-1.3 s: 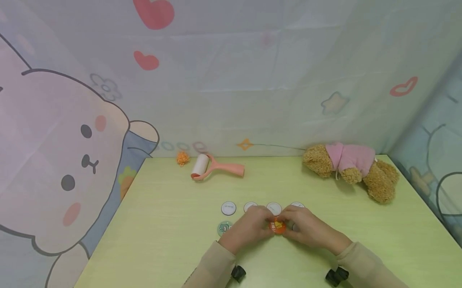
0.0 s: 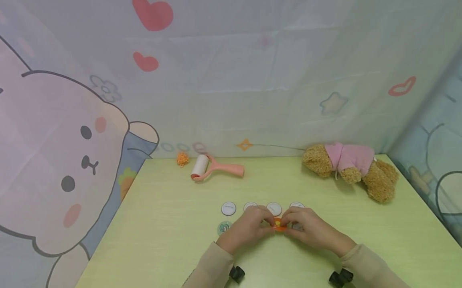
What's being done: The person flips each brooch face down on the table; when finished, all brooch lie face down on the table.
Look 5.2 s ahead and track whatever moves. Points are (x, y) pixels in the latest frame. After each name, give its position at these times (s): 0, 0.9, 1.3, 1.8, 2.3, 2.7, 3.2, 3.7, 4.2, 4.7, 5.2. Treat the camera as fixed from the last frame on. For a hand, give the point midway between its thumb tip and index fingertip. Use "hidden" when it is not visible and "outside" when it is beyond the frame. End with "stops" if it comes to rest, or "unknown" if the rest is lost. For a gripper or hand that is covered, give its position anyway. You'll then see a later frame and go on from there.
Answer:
right hand: (276, 225) (277, 221) (279, 220) (279, 218) (278, 217) (277, 215) (277, 214) (278, 214) (276, 218) stops

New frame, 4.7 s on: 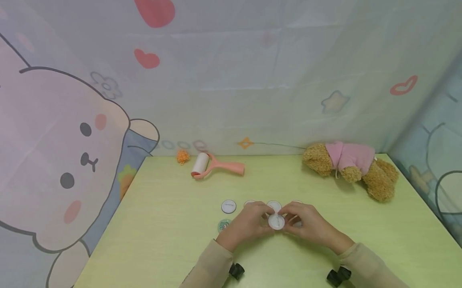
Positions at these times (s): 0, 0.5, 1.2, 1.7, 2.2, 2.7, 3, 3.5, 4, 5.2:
left hand: (270, 218) (270, 219) (269, 222) (270, 221) (270, 220) (270, 220) (270, 219) (265, 214) (257, 211) (247, 218)
right hand: (274, 217) (274, 218) (273, 221) (274, 220) (281, 215) (281, 210) (281, 210) (274, 209) (265, 208) (253, 222)

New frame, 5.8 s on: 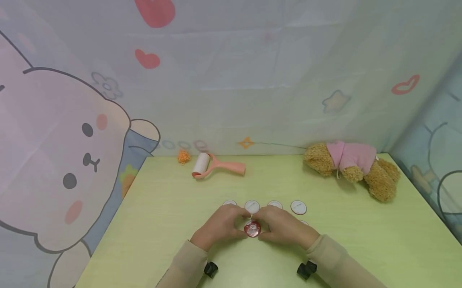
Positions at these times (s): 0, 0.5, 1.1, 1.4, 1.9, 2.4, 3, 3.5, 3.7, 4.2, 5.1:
right hand: (253, 224) (250, 224) (249, 225) (249, 225) (249, 224) (249, 223) (248, 222) (250, 221) (250, 220) (252, 215) (253, 213)

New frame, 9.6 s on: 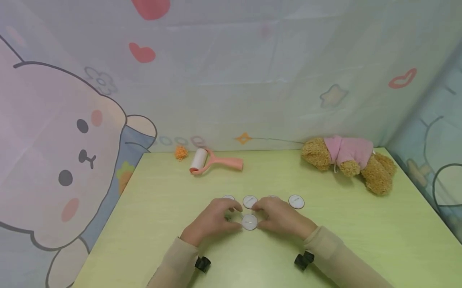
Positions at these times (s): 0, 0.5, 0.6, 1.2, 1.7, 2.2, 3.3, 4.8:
left hand: (239, 215) (229, 216) (228, 217) (223, 219) (223, 218) (222, 219) (221, 219) (219, 212)
right hand: (252, 212) (244, 212) (241, 212) (230, 215) (229, 217) (226, 218) (227, 217) (226, 213)

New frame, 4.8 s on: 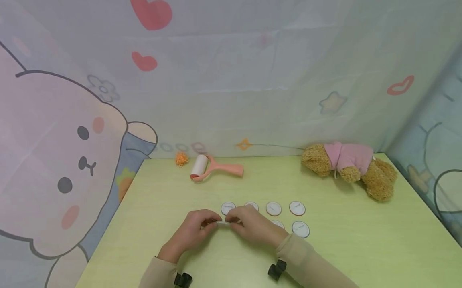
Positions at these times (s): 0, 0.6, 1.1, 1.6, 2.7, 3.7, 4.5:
right hand: (227, 219) (225, 212) (227, 212) (226, 216) (224, 221) (231, 212) (251, 203)

